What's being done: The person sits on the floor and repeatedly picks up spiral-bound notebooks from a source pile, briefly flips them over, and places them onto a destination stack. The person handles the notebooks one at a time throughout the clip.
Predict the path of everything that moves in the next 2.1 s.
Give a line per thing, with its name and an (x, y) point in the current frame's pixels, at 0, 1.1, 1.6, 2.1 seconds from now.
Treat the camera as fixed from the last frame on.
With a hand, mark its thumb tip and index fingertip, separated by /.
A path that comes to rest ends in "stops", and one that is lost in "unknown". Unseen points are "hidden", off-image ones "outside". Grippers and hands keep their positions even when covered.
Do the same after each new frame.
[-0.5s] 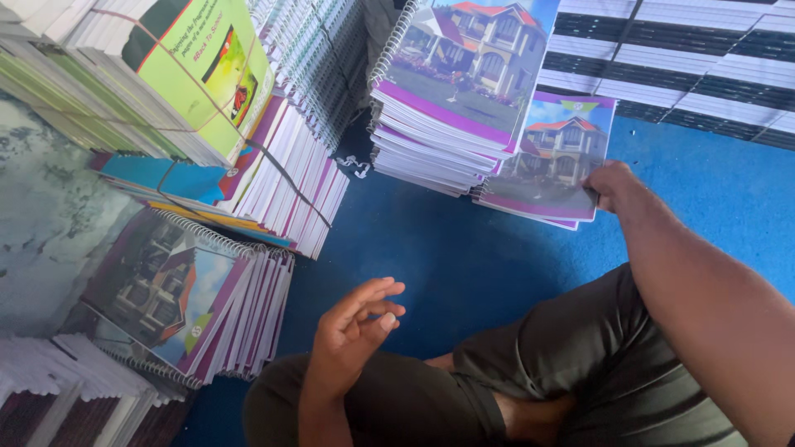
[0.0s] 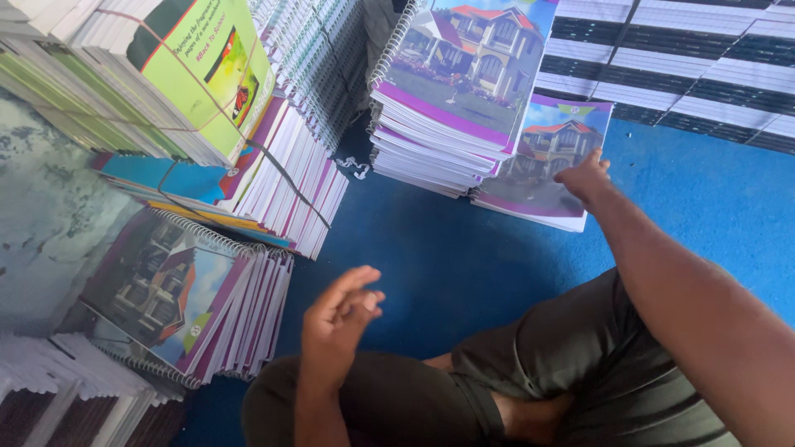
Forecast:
spiral notebook with purple house cover: (547, 159) (480, 230) stops
left hand: (372, 297)/(367, 267) (258, 280)/(179, 262) (214, 281)/(168, 271) (216, 281)/(192, 274)

